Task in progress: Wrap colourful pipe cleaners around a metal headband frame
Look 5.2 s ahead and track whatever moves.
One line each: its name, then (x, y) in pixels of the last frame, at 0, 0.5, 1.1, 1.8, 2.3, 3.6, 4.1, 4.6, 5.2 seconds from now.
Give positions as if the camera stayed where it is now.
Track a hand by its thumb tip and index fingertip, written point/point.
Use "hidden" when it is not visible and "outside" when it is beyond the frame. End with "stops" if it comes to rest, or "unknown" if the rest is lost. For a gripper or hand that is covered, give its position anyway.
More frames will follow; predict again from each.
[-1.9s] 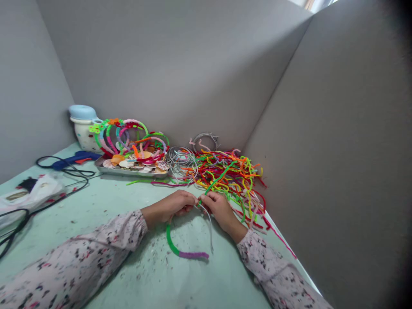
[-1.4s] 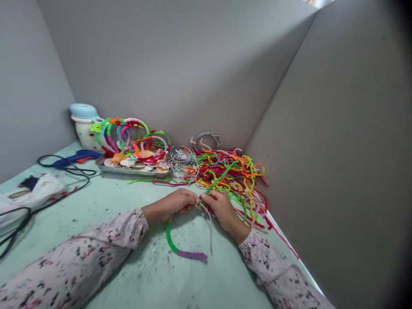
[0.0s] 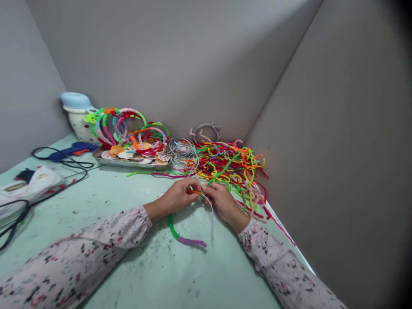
long green pipe cleaner: (223, 170) (222, 171) (222, 170) (224, 170) (226, 169) (231, 164) (235, 164) (231, 164) (229, 163)
left hand: (199, 197)/(201, 192) (200, 196)/(202, 194) (200, 197)/(202, 194) (201, 197)/(200, 195) (201, 197)/(198, 195) (198, 198)/(197, 201) stops
right hand: (203, 187)/(206, 192) (203, 188)/(204, 192) (203, 188)/(200, 189) (203, 187)/(202, 187) (205, 187)/(201, 189) (203, 193)/(196, 189) stops

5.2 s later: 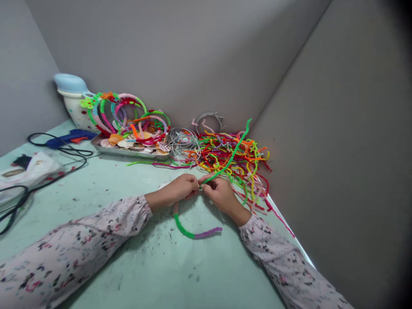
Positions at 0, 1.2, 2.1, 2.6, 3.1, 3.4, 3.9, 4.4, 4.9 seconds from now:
long green pipe cleaner: (233, 154) (228, 158) (229, 156) (233, 156) (233, 155) (236, 154) (241, 155) (233, 150) (224, 147)
right hand: (205, 186)/(197, 182) (205, 181)/(202, 178) (206, 180)/(202, 177) (206, 180)/(203, 178) (207, 180)/(203, 178) (207, 181)/(202, 179) (207, 180)/(201, 178) (207, 179)/(204, 175) (206, 179)/(204, 181)

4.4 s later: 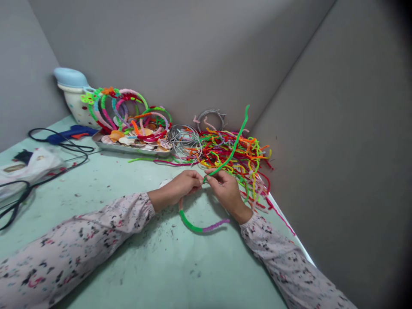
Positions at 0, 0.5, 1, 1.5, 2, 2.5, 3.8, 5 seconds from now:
long green pipe cleaner: (235, 148) (226, 145) (225, 140) (226, 145) (227, 147) (243, 150) (228, 247) (208, 243)
left hand: (202, 185)/(202, 185) (202, 185)/(201, 188) (201, 185)/(200, 188) (201, 184)/(202, 187) (202, 182)/(199, 186) (201, 180)/(199, 184) (196, 178)/(195, 183) (201, 178)/(202, 184)
right hand: (209, 177)/(205, 173) (208, 177)/(206, 178) (208, 176)/(206, 176) (209, 175)/(207, 177) (208, 176)/(207, 177) (208, 178)/(204, 176) (204, 191)/(198, 195) (205, 182)/(204, 180)

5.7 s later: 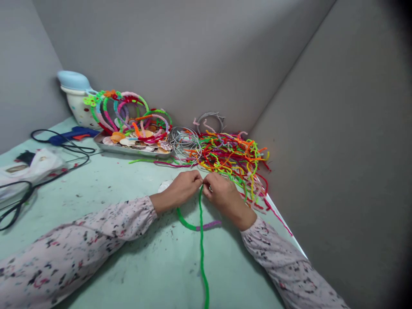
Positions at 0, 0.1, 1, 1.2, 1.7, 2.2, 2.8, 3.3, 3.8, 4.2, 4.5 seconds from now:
metal headband partly wrapped in purple, green and orange: (182, 221) (182, 221) (182, 221) (182, 221) (182, 221) (181, 220) (179, 219) (174, 218) (167, 218) (179, 219) (181, 218)
long green pipe cleaner: (202, 245) (202, 246) (203, 244) (203, 244) (198, 243) (200, 236) (201, 224) (211, 216) (213, 214) (221, 205) (222, 203)
left hand: (201, 179)/(200, 186) (201, 179)/(201, 186) (200, 180)/(201, 183) (200, 180)/(201, 184) (201, 182)/(202, 183) (200, 183)/(200, 183) (199, 186)/(199, 188) (198, 190)/(196, 192) (199, 193)/(192, 195) (199, 183)/(199, 185) (200, 179)/(199, 183)
right hand: (207, 185)/(206, 185) (207, 185)/(206, 185) (207, 186)/(202, 184) (207, 187)/(202, 184) (211, 180)/(207, 179) (204, 186)/(204, 183) (205, 188)/(202, 186) (208, 190)/(201, 189) (207, 197)/(198, 195) (213, 176)/(210, 172) (213, 174)/(213, 174)

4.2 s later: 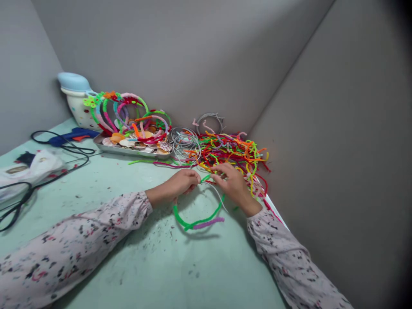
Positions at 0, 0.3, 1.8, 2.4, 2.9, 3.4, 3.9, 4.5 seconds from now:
long green pipe cleaner: (221, 204) (221, 201) (229, 173) (226, 174) (248, 201) (235, 205) (238, 212) (235, 214)
right hand: (213, 175)/(210, 172) (212, 173)/(212, 173) (206, 180)/(202, 182) (206, 181)/(200, 181) (205, 189)/(202, 189) (206, 184)/(201, 184) (206, 184)/(204, 188) (206, 188)/(204, 191)

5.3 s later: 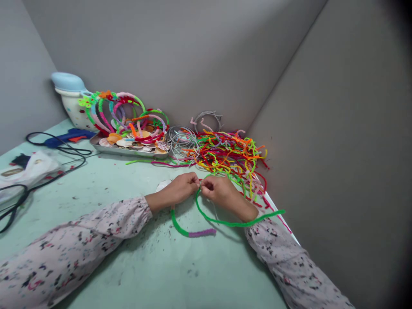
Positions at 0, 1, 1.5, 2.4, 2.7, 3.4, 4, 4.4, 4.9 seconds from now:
metal headband partly wrapped in purple, green and orange: (176, 225) (177, 225) (178, 224) (179, 223) (179, 223) (181, 218) stops
long green pipe cleaner: (232, 224) (233, 244) (231, 249) (205, 239) (205, 229) (206, 222) (207, 215) (206, 210) (207, 206)
left hand: (199, 186)/(198, 188) (199, 185)/(199, 187) (198, 184)/(199, 186) (197, 184)/(198, 186) (197, 183)/(198, 185) (198, 179)/(199, 180) (198, 178)/(199, 180) stops
right hand: (204, 188)/(202, 190) (204, 188)/(203, 189) (204, 188)/(204, 186) (204, 188)/(203, 187) (203, 187)/(203, 185) (204, 178)/(201, 184) (203, 177)/(202, 179) stops

